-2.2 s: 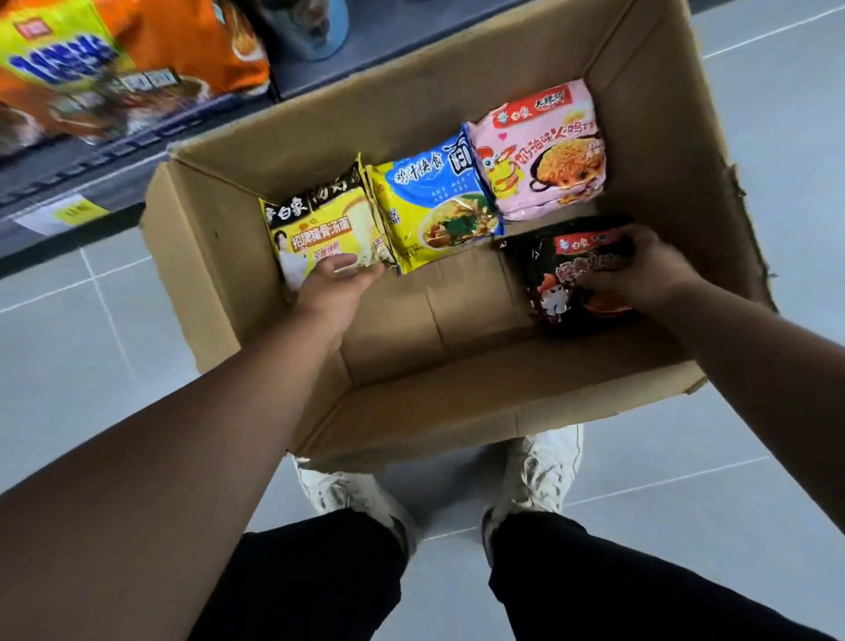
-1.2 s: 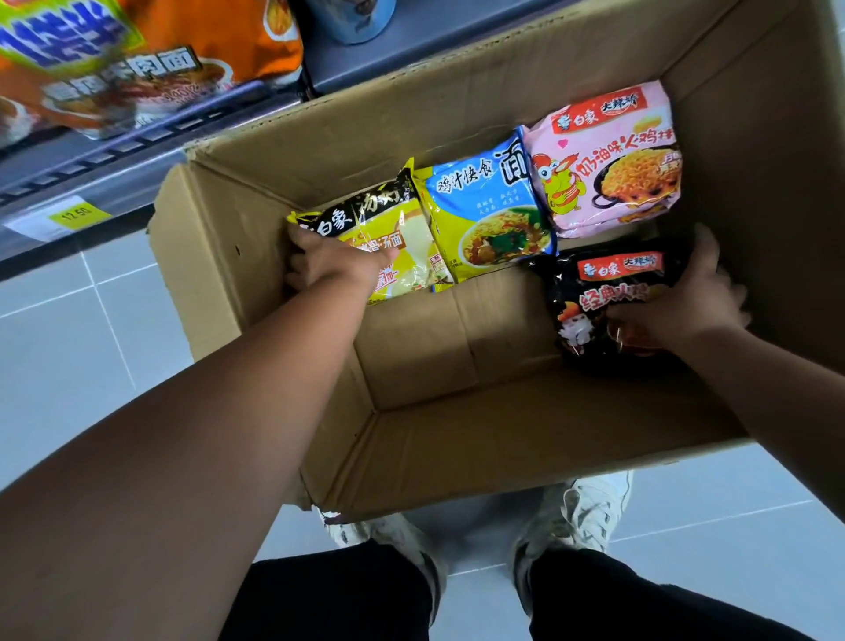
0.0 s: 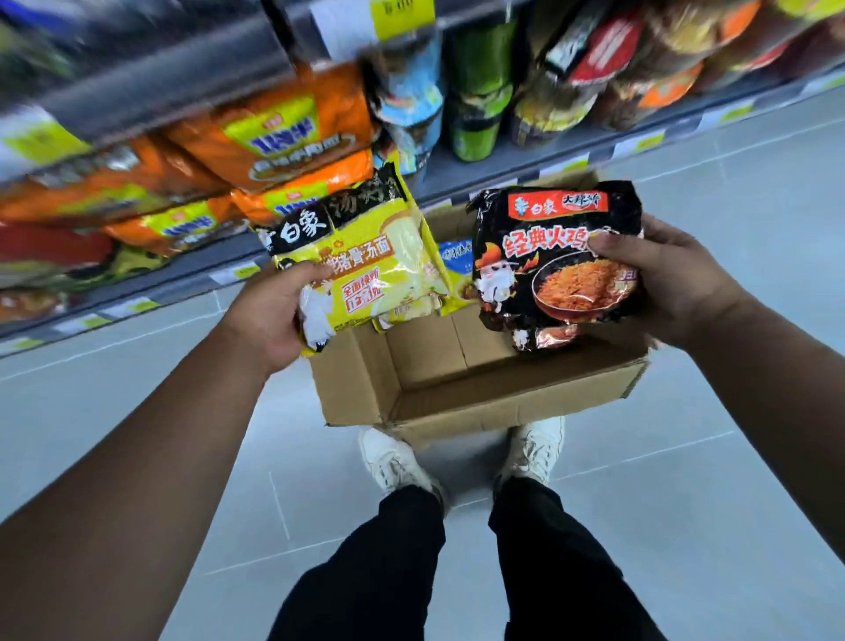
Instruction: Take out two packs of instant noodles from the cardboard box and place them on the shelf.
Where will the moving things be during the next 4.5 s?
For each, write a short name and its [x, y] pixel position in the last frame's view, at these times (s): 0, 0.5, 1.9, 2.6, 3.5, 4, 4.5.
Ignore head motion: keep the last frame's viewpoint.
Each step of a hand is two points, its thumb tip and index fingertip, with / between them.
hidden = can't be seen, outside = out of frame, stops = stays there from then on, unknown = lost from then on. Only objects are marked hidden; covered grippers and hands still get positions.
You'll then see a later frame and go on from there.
black spicy noodle pack: [557, 255] outside hidden hidden hidden hidden hidden

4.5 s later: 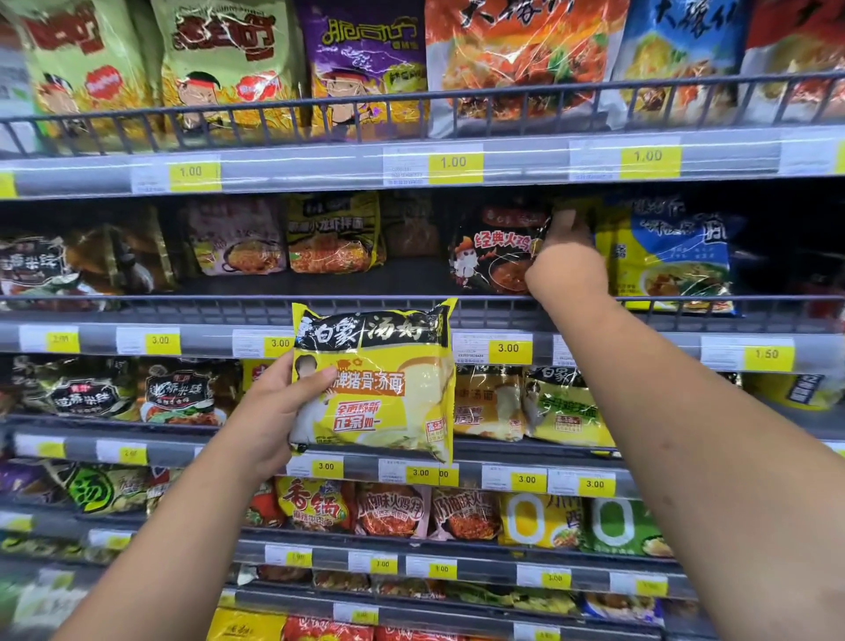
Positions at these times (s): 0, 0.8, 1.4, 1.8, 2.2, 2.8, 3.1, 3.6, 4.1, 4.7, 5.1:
yellow and black noodle pack: [374, 378] [383, 374] [383, 370] [358, 401] [338, 449] [336, 515] [341, 516] [360, 437] [381, 383] [385, 378] [385, 373]
left hand: [337, 368]/[310, 338] [343, 371]/[323, 338] [344, 369]/[318, 342] [318, 393]/[298, 371] [300, 446]/[280, 419] [306, 506]/[278, 478] [309, 513]/[283, 485] [326, 434]/[301, 420] [354, 402]/[330, 373] [368, 407]/[360, 408] [367, 409]/[361, 409]
right hand: [546, 271]/[564, 218] [468, 274]/[487, 280] [478, 271]/[490, 260] [388, 396]/[418, 343] [347, 480]/[381, 412] [345, 547]/[373, 481] [348, 550]/[373, 486] [359, 480]/[383, 419] [383, 421]/[405, 386] [401, 410]/[410, 375] [401, 385]/[403, 377]

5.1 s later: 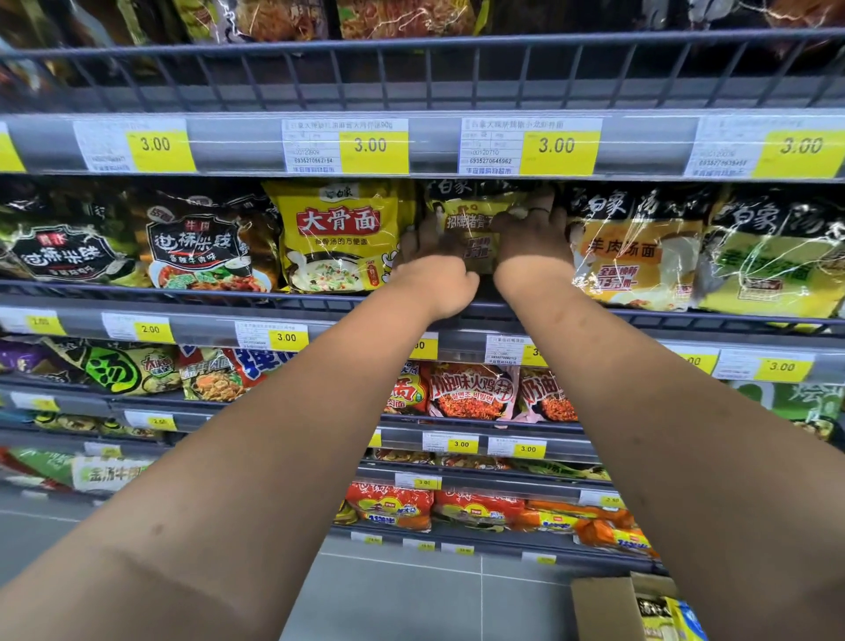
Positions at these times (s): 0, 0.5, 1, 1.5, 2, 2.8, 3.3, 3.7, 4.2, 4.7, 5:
yellow and black noodle pack: [475, 225] [478, 223] [490, 236] stops
yellow and black noodle pack: [656, 620] [656, 620] [656, 620] [656, 620] [656, 620] [656, 620] [664, 632] [634, 622] [639, 626] [689, 628] [748, 608]
left hand: [468, 270]/[450, 274] [465, 281]/[458, 281] [523, 289]/[520, 246] outside outside outside/[754, 628] outside/[655, 635] outside/[624, 625] [659, 635]/[633, 633] [697, 629]/[687, 626] [752, 603]/[748, 599]
right hand: [508, 240]/[504, 230] [483, 277]/[485, 284] [545, 299]/[555, 256] outside outside outside outside outside outside outside outside

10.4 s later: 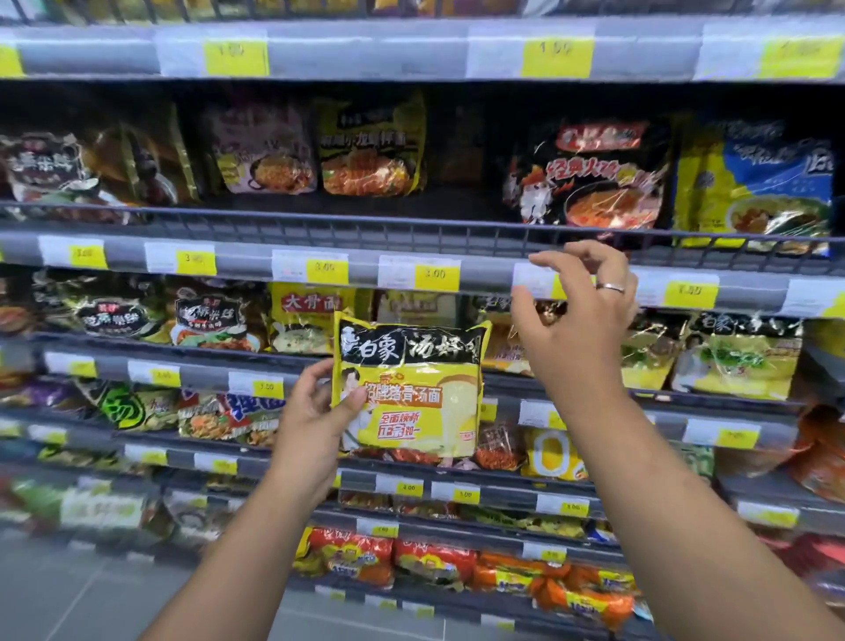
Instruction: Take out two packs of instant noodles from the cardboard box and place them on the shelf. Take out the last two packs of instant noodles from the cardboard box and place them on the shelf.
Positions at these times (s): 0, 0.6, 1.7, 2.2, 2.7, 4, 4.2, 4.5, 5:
yellow and black noodle pack: [409, 387] [415, 338] [435, 321] [437, 316] [396, 309] stops
left hand: [365, 392]/[344, 359] [368, 352]/[350, 325] [415, 352]/[387, 330] [418, 347]/[384, 343] [568, 465]/[556, 419] outside outside outside outside
right hand: [517, 291]/[527, 270] [479, 372]/[488, 350] [448, 375]/[454, 354] [459, 397]/[468, 377] [609, 479]/[623, 446] outside outside outside outside

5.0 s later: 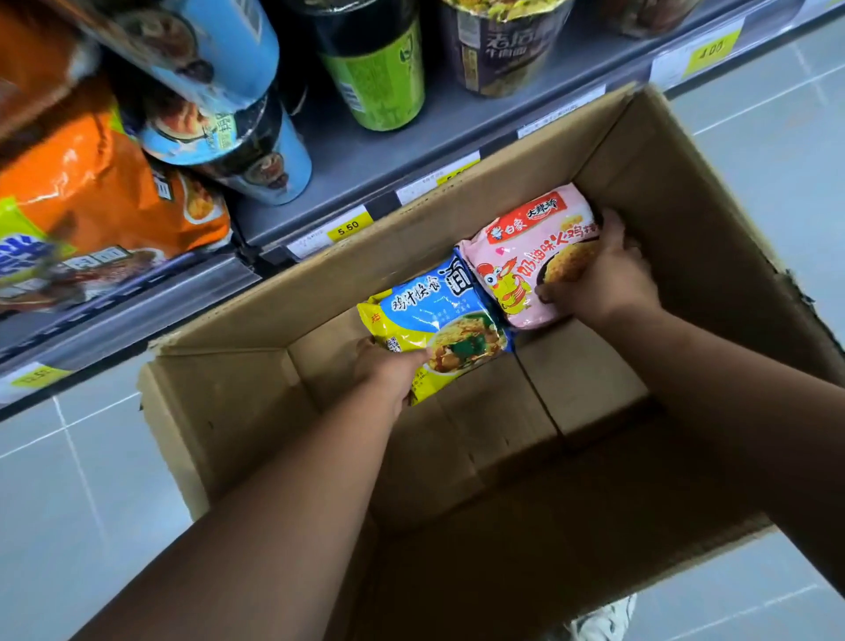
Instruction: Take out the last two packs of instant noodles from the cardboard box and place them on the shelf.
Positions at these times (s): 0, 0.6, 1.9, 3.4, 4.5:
blue and yellow noodle pack: [434, 324] [397, 333] hidden hidden hidden
left hand: [440, 345]/[404, 342] [399, 359]/[379, 354] unknown
right hand: [538, 291]/[607, 214] [563, 285]/[600, 259] unknown

